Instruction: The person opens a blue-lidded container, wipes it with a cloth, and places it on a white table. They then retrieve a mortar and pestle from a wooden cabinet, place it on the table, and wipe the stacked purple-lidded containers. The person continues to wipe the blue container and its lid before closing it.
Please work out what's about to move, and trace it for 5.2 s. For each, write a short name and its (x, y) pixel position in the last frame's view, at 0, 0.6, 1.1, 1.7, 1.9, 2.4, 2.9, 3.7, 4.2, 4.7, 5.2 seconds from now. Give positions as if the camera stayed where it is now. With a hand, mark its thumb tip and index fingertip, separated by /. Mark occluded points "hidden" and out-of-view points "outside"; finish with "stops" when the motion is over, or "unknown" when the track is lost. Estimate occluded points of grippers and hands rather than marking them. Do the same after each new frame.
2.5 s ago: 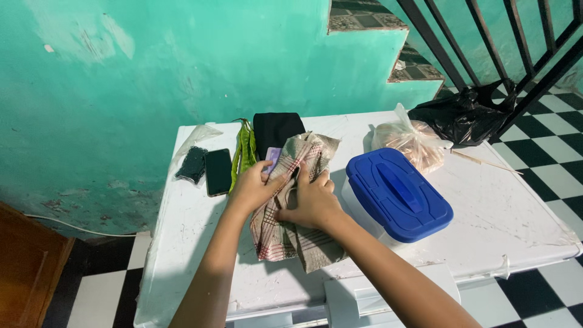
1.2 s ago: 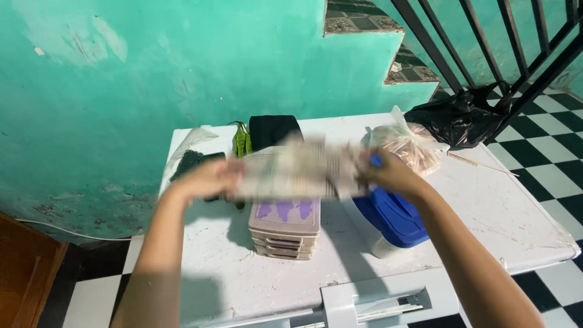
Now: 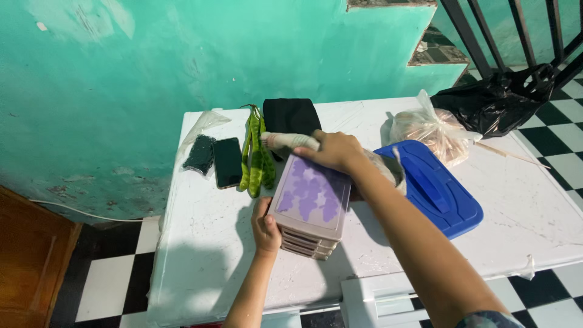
plaid cloth: (351, 159) (358, 204) (352, 202) (358, 214) (356, 216) (354, 204) (352, 218) (347, 224) (341, 228) (341, 231) (348, 238)
purple mini drawer unit: (310, 205) (296, 200) (300, 203) (296, 212) (296, 209) (296, 205) (294, 205) stops
left hand: (267, 217)/(278, 200) (242, 175)/(249, 175) (292, 174)/(261, 167) (342, 176)/(325, 165) (337, 171)/(323, 164) (338, 168)/(324, 163) (337, 166)/(323, 163) (335, 165)/(320, 163) stops
right hand: (297, 152)/(315, 142) (337, 160)/(354, 167) (347, 164)/(344, 168) (355, 183)/(353, 181) (348, 181)/(351, 180) (349, 173)/(355, 171) (353, 194)/(365, 184) (337, 195)/(341, 188) (336, 197)/(345, 188) (330, 208)/(336, 191) (342, 212)/(337, 196)

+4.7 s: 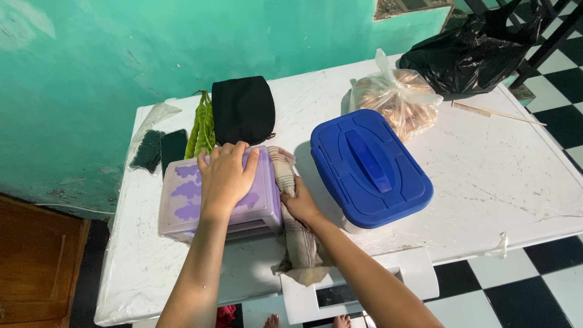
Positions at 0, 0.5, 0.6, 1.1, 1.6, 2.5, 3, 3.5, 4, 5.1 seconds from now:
plaid cloth: (296, 219) (300, 227) (295, 214) (298, 235) (297, 232) (362, 148) (371, 137) (384, 158) (389, 179) (374, 166)
blue container lid: (371, 168) (371, 168) (371, 168) (371, 168) (371, 168) (359, 176) (346, 165) (349, 167) (359, 165) (342, 171)
left hand: (256, 150)/(246, 148) (254, 148)/(246, 147) (255, 148)/(245, 147) (256, 146)/(246, 145) (256, 145)/(246, 144) (332, 160)/(316, 149) (321, 153)/(310, 158) (322, 152)/(307, 156) (321, 154)/(309, 158) (309, 155)/(295, 165)
right hand: (281, 195)/(292, 175) (290, 199)/(289, 182) (286, 187)/(287, 173) (287, 209)/(295, 182) (286, 204)/(288, 183) (337, 164)/(358, 121) (328, 127)/(343, 113) (339, 143)/(351, 126) (347, 171)/(364, 151) (356, 150)/(362, 128)

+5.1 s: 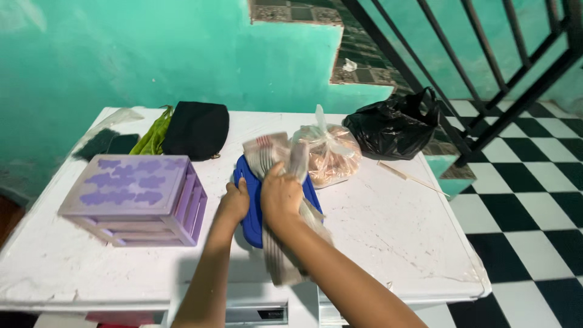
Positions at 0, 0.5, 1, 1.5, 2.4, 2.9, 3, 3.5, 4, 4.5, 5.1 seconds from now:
plaid cloth: (287, 196) (288, 199) (284, 188) (286, 182) (287, 187) (375, 195) (374, 209) stops
blue container lid: (269, 199) (263, 196) (262, 198) (266, 196) (264, 197) (274, 194) (274, 193) (273, 196) (272, 196) (275, 196) (331, 162)
left hand: (242, 179)/(232, 187) (237, 175)/(224, 189) (238, 180)/(223, 192) (232, 180)/(224, 190) (238, 181)/(226, 187) (239, 181)/(222, 185) (239, 181)/(222, 185) (238, 184)/(225, 190) (235, 183)/(222, 190) (237, 182)/(224, 193) (279, 175)/(276, 169)
right hand: (277, 180)/(285, 162) (274, 189)/(286, 171) (266, 175)/(276, 155) (268, 171)/(277, 151) (266, 174)/(275, 152) (348, 181)/(362, 160) (327, 185)/(343, 168) (301, 182)/(305, 195) (301, 182)/(303, 193) (293, 188)/(319, 174) (357, 169)/(354, 142)

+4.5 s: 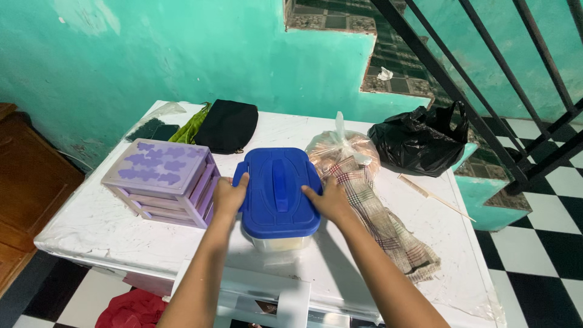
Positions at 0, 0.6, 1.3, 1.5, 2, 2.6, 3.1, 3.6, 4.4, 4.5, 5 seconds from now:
plaid cloth: (381, 219) (381, 219) (381, 219) (381, 219) (376, 228) (545, 249) (473, 244) (416, 239) (434, 231) (437, 232) (429, 234)
blue container lid: (280, 191) (332, 163) (421, 202) (419, 202) (423, 206) (416, 203) (398, 235) (402, 230) (402, 223) stops
left hand: (247, 174)/(236, 183) (284, 172)/(284, 165) (305, 217)/(294, 210) (305, 207)/(294, 200) (354, 208)/(351, 198) (414, 242)/(411, 227) (381, 234)/(374, 224) (362, 233)/(373, 214) (369, 232)/(371, 211) stops
right hand: (298, 185)/(327, 176) (358, 173)/(357, 145) (453, 216)/(453, 210) (437, 208)/(465, 204) (361, 237)/(370, 214) (535, 244)/(549, 238) (449, 224)/(480, 198) (395, 226)/(394, 212) (405, 203)/(404, 194) (396, 208)/(393, 199) (397, 210)/(401, 199)

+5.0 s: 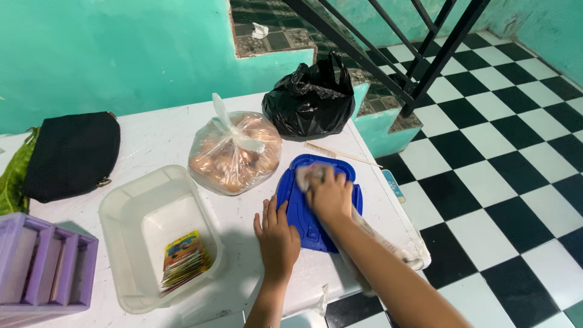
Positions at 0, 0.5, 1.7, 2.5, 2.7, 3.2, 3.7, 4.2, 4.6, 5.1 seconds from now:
plaid cloth: (342, 214) (345, 241) (336, 225) (361, 210) (362, 241) (326, 207) (337, 234) (352, 218) (353, 213) (358, 228)
left hand: (288, 226)/(283, 204) (288, 226)/(292, 201) (290, 226)/(293, 211) (289, 227)/(291, 208) (290, 226)/(290, 206) (288, 225)/(276, 201) (291, 217)/(283, 203) stops
right hand: (311, 193)/(312, 180) (314, 225)/(313, 208) (329, 183)/(333, 178) (328, 185)/(326, 181) (331, 222)/(326, 209) (299, 183)/(300, 176) (308, 189)/(313, 180) (297, 204)/(295, 199) (302, 189)/(300, 177) (299, 214)/(294, 210)

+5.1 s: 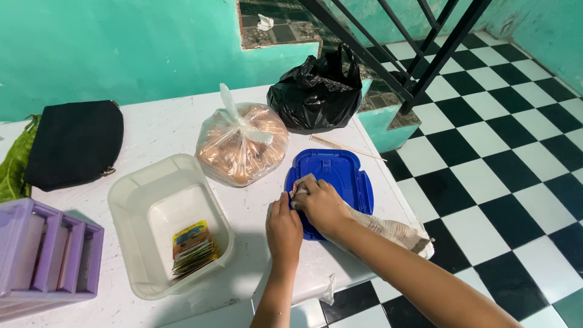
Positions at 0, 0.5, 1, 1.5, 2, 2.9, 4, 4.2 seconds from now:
plaid cloth: (360, 221) (355, 217) (327, 230) (440, 225) (418, 241) (359, 245) (361, 241) (339, 238)
blue container lid: (329, 191) (328, 192) (327, 195) (319, 201) (325, 227) (329, 219) stops
left hand: (289, 210)/(283, 193) (288, 212)/(284, 195) (295, 210)/(282, 194) (338, 246)/(325, 235) (362, 262)/(352, 244) (294, 234)/(281, 213) (298, 231)/(281, 211) (305, 230)/(281, 213)
right hand: (302, 207)/(297, 203) (304, 199)/(297, 196) (301, 188)/(301, 181) (422, 159)/(425, 151) (390, 177)/(391, 170) (292, 227)/(293, 223) (294, 225)/(291, 218) (305, 191)/(307, 185)

